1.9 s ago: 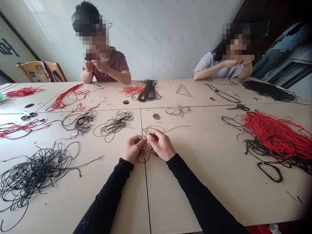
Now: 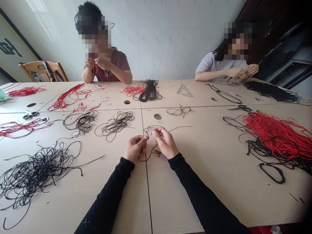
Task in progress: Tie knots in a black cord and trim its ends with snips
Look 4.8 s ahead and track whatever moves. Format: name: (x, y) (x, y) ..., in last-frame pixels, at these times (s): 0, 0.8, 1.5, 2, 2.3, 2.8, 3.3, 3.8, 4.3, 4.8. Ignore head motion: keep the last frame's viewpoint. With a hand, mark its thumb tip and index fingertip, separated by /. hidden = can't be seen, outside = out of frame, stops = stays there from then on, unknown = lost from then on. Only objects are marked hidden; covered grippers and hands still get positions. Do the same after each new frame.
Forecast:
right hand: (152, 131)/(153, 133) (154, 130)/(152, 131) (150, 136)/(146, 137) (150, 132)/(149, 138) (149, 136)/(151, 137) (148, 137)/(149, 138) (148, 135)/(150, 139) (148, 136)/(150, 139) (149, 135)/(150, 137) (150, 134)/(149, 136)

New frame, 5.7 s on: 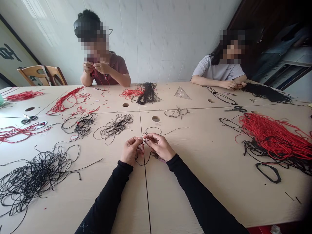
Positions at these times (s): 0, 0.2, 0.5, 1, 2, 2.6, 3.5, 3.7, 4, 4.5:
left hand: (144, 138)/(142, 141) (145, 138)/(142, 141) (148, 140)/(146, 139) (147, 139)/(146, 140) (145, 137)/(144, 140) (145, 138)/(144, 140) (144, 137)/(143, 138) (141, 136)/(139, 137) (135, 133)/(133, 135) (147, 139)/(144, 141)
right hand: (145, 140)/(144, 139) (145, 140)/(145, 142) (148, 138)/(147, 140) (148, 138)/(147, 143) (145, 141)/(145, 143) (145, 141)/(144, 142) (146, 140)/(147, 144) (147, 140)/(149, 144) stops

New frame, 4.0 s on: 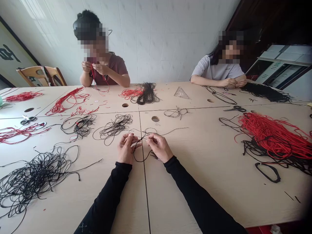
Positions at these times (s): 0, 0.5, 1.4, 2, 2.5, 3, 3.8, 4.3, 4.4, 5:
left hand: (134, 134)/(132, 136) (146, 139)/(143, 142) (145, 139)/(143, 140) (143, 137)/(143, 139) (139, 135)/(137, 139) (140, 136)/(140, 139) (149, 141)/(144, 145) (144, 137)/(142, 141) (144, 137)/(142, 141) (141, 137)/(140, 141)
right hand: (148, 140)/(150, 144) (148, 138)/(149, 143) (146, 137)/(146, 142) (145, 138)/(145, 142) (144, 140)/(144, 143) (145, 138)/(145, 143) (148, 134)/(148, 139) (144, 139)/(143, 139) (145, 138)/(143, 140) (145, 137)/(146, 139)

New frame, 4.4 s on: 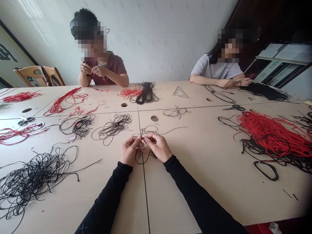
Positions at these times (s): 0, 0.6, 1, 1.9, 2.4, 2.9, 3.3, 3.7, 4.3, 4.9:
left hand: (143, 137)/(142, 141) (140, 136)/(139, 141) (139, 136)/(138, 139) (138, 135)/(137, 139) (139, 136)/(140, 137) (142, 137)/(141, 140) (141, 136)/(140, 141) (140, 135)/(140, 139) (144, 137)/(141, 140) (147, 142)/(145, 147)

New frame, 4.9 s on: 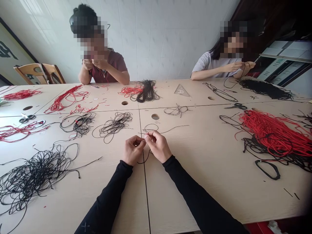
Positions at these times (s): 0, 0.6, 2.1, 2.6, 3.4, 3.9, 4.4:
left hand: (148, 140)/(145, 145) (146, 137)/(144, 138) (144, 136)/(142, 138) (145, 137)/(142, 138) (144, 136)/(137, 134) (145, 136)/(142, 134) (147, 137)/(145, 136)

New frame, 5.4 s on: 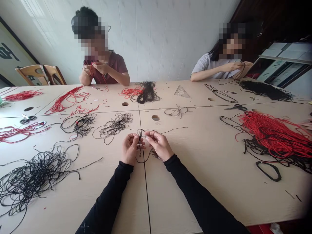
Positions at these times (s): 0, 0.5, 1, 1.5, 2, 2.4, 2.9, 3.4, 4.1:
left hand: (140, 134)/(137, 137) (136, 134)/(134, 136) (136, 134)/(134, 136) (136, 133)/(135, 136) (141, 134)/(140, 135) (145, 138)/(142, 138) (146, 139)/(142, 138) (144, 136)/(142, 138) (146, 137)/(144, 141)

